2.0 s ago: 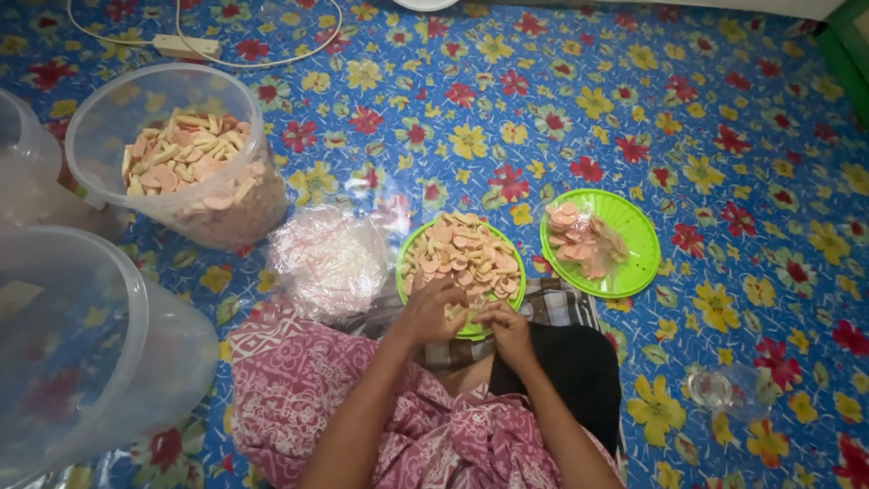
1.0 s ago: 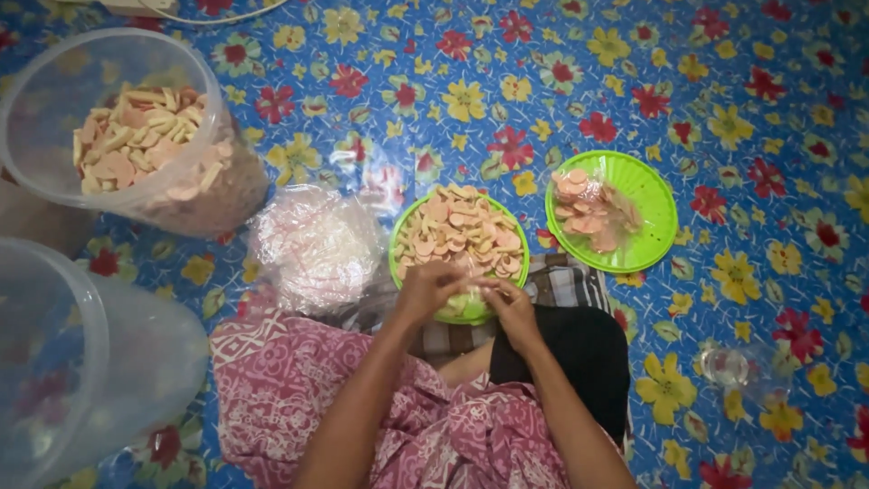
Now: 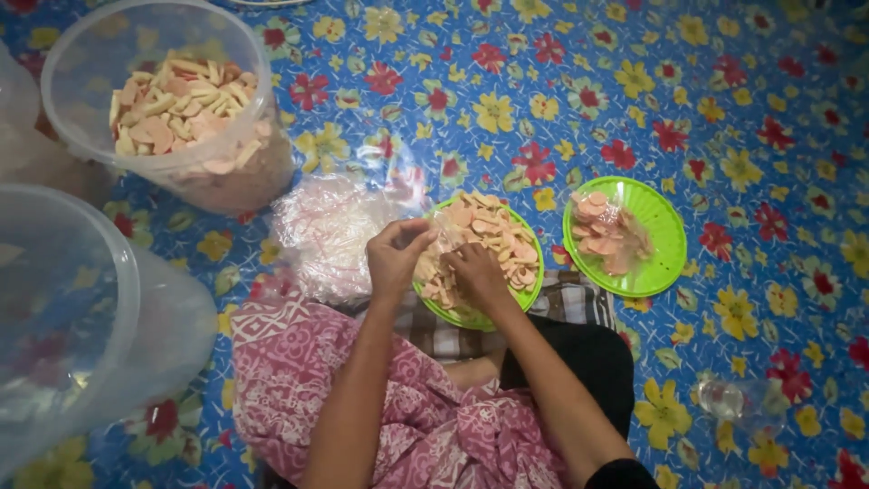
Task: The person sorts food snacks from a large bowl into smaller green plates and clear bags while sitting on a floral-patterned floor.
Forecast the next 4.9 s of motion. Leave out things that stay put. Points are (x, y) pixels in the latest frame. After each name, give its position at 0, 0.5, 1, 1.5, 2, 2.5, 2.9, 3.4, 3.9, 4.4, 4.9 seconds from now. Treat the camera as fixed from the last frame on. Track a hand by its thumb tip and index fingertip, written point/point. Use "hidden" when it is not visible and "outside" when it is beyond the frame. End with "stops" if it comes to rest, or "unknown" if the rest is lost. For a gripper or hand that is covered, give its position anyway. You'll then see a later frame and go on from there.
small clear plastic snack bag: (443, 247) (464, 268) (479, 292) (481, 298) (463, 256) (470, 265) (475, 281) (478, 292) (481, 296) (481, 294) (468, 265)
left hand: (441, 236)/(426, 223) (452, 263)/(448, 245) (466, 298)/(469, 282) (479, 311)/(486, 289) (454, 250)/(454, 236) (464, 261)/(464, 246) (466, 277)/(472, 262) (468, 300)/(475, 284) (473, 307)/(481, 289) (478, 307)/(488, 282) (463, 265)/(465, 242)
right hand: (457, 279)/(445, 258) (488, 282)/(494, 272) (499, 295)/(501, 283) (492, 300)/(495, 280) (499, 278)/(498, 270) (493, 268)/(496, 262) (501, 283)/(503, 278) (493, 297)/(497, 286) (493, 296)/(494, 285) (486, 292)/(487, 281) (506, 279)/(508, 274)

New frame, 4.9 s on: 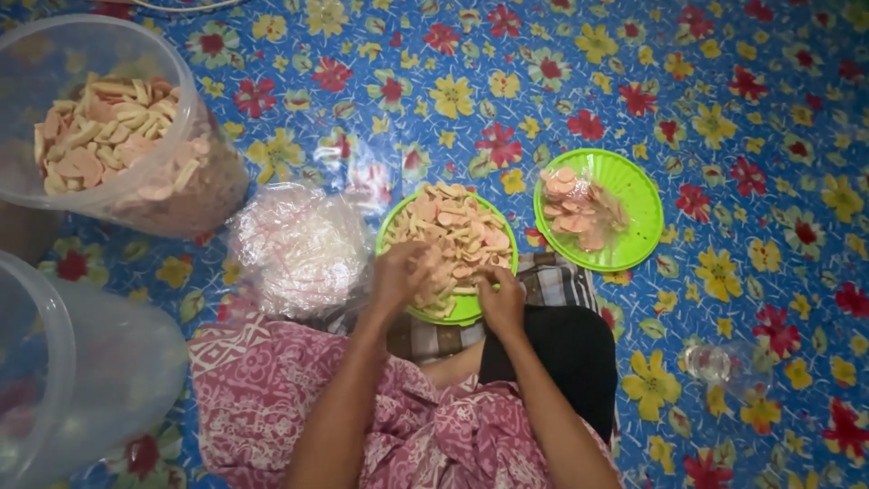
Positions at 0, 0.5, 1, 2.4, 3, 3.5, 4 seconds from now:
small clear plastic snack bag: (434, 270) (437, 275) (449, 292) (453, 286) (450, 290) (446, 295) (442, 294)
left hand: (430, 271)/(429, 248) (430, 278)/(431, 252) (438, 303)/(444, 277) (451, 296)/(458, 262) (444, 283)/(444, 279) (440, 289)/(439, 285) (433, 287)/(434, 288)
right hand: (477, 280)/(479, 274) (467, 282)/(464, 275) (472, 290)/(475, 279) (456, 298)/(464, 278) (457, 295)/(460, 279) (452, 300)/(454, 293) (459, 303)/(463, 297)

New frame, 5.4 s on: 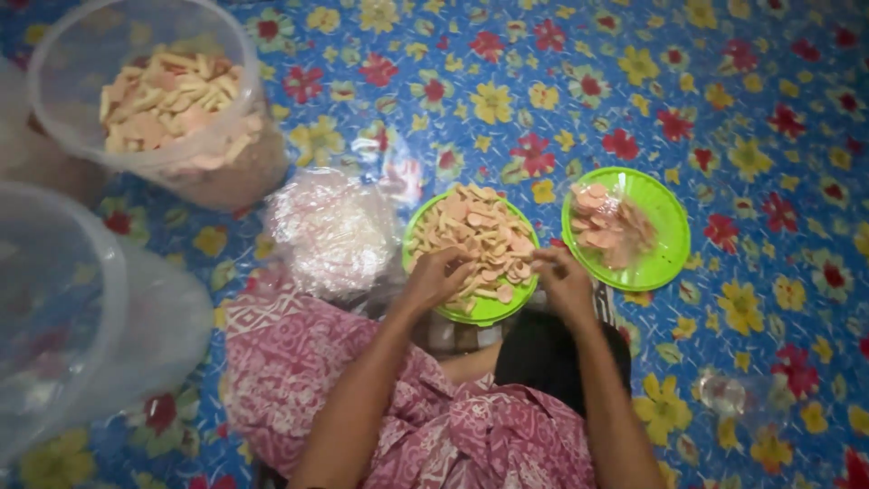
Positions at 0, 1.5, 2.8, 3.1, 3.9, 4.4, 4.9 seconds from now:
small clear plastic snack bag: hidden hidden (481, 262) (489, 269) (465, 275) (465, 266) (479, 283)
left hand: (472, 269)/(473, 259) (345, 235)/(344, 216) (474, 269)/(472, 261) (470, 311)/(477, 269) (446, 265)/(439, 232) (441, 254)/(441, 226) (480, 279)/(472, 277)
right hand: (532, 269)/(533, 255) (470, 299)/(469, 289) (493, 284)/(498, 271) (500, 285)/(502, 269) (488, 292)/(484, 279) (487, 280)/(489, 274) (473, 288)/(476, 282)

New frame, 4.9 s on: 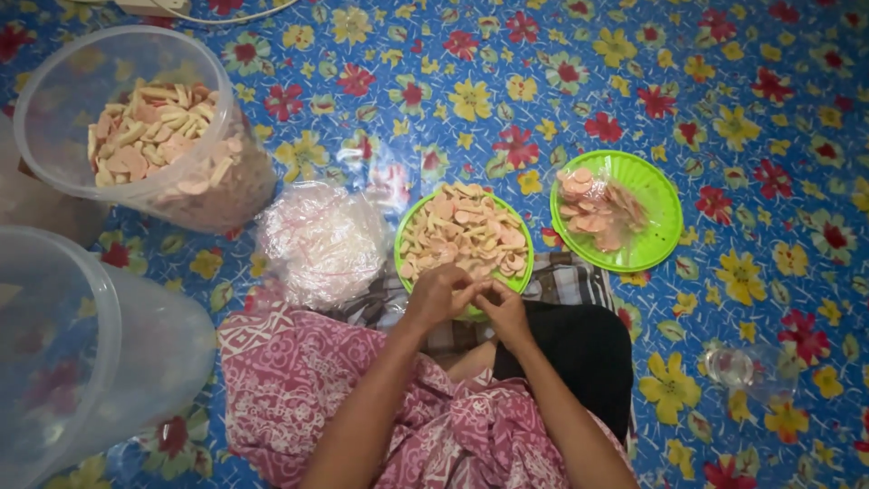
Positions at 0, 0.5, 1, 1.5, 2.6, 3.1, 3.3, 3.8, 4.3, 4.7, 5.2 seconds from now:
small clear plastic snack bag: (477, 292) (481, 289) (473, 302) (479, 302) (440, 262) (429, 253) (433, 250) (456, 273) (467, 288) (471, 297) (473, 296)
left hand: (477, 289)/(468, 287) (469, 293)/(461, 291) (455, 299)/(466, 289) (477, 313)/(480, 289) (433, 241)/(420, 228) (423, 243)/(411, 231) (428, 247)/(416, 233) (443, 274)/(446, 261) (456, 293)/(461, 279) (464, 309)/(465, 295) (463, 317)/(467, 297)
right hand: (472, 297)/(475, 291) (486, 295)/(494, 294) (492, 309)/(482, 304) (494, 313)/(482, 301) (464, 300)/(456, 293) (459, 309)/(439, 288) (465, 281)/(458, 264) (470, 279)/(474, 269) (479, 289)/(483, 280) (480, 295)/(477, 281) (474, 304)/(477, 295)

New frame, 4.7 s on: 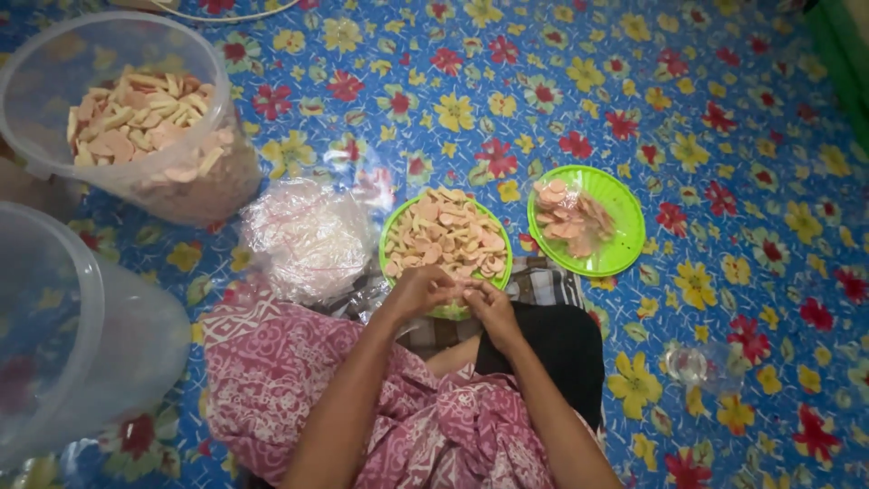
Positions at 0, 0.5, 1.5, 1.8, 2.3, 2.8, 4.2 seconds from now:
small clear plastic snack bag: (458, 293) (459, 293) (450, 269) (450, 269) (441, 276) (458, 279) (463, 278)
left hand: (452, 303)/(453, 290) (451, 312)/(454, 292) (441, 276)/(445, 260) (441, 278)/(445, 260) (436, 279)/(440, 263) (437, 282)/(443, 266) (453, 288)/(459, 262)
right hand: (466, 292)/(463, 279) (459, 301)/(462, 293) (501, 247)/(503, 238) (490, 256)/(496, 237) (483, 271)/(492, 261) (483, 280)/(489, 271) (491, 280)/(493, 265)

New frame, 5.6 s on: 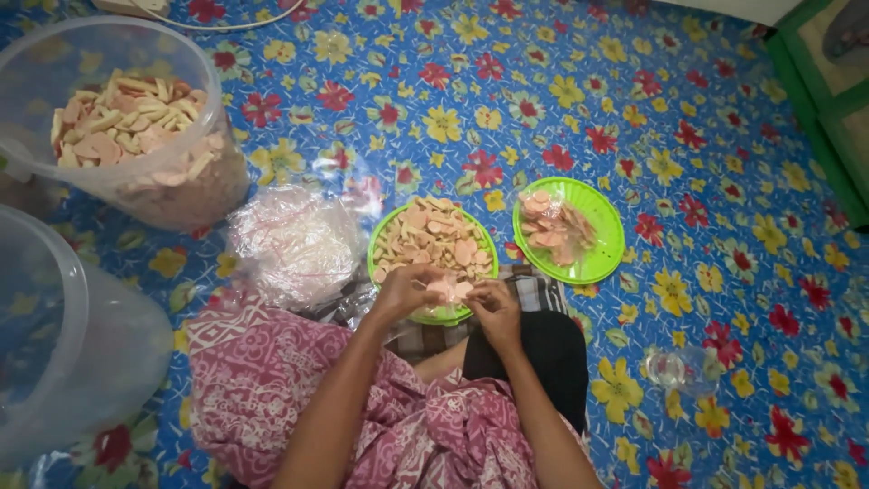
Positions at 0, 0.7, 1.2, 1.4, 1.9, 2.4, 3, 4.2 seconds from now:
small clear plastic snack bag: (451, 291) (453, 292) (452, 288) (455, 288) (456, 293) (452, 288) (451, 289) (575, 229)
left hand: (448, 306)/(444, 276) (454, 306)/(451, 274) (453, 302)/(449, 260) (453, 294)/(453, 269) (446, 297)/(450, 285) (452, 298)/(452, 286) (448, 287)/(446, 281) (432, 251)/(433, 241)
right hand: (464, 302)/(469, 295) (463, 304)/(469, 296) (462, 294)/(465, 289) (464, 293)/(467, 289) (462, 295)/(463, 295) (455, 300)/(462, 286) (457, 298)/(456, 293) (588, 237)/(596, 236)

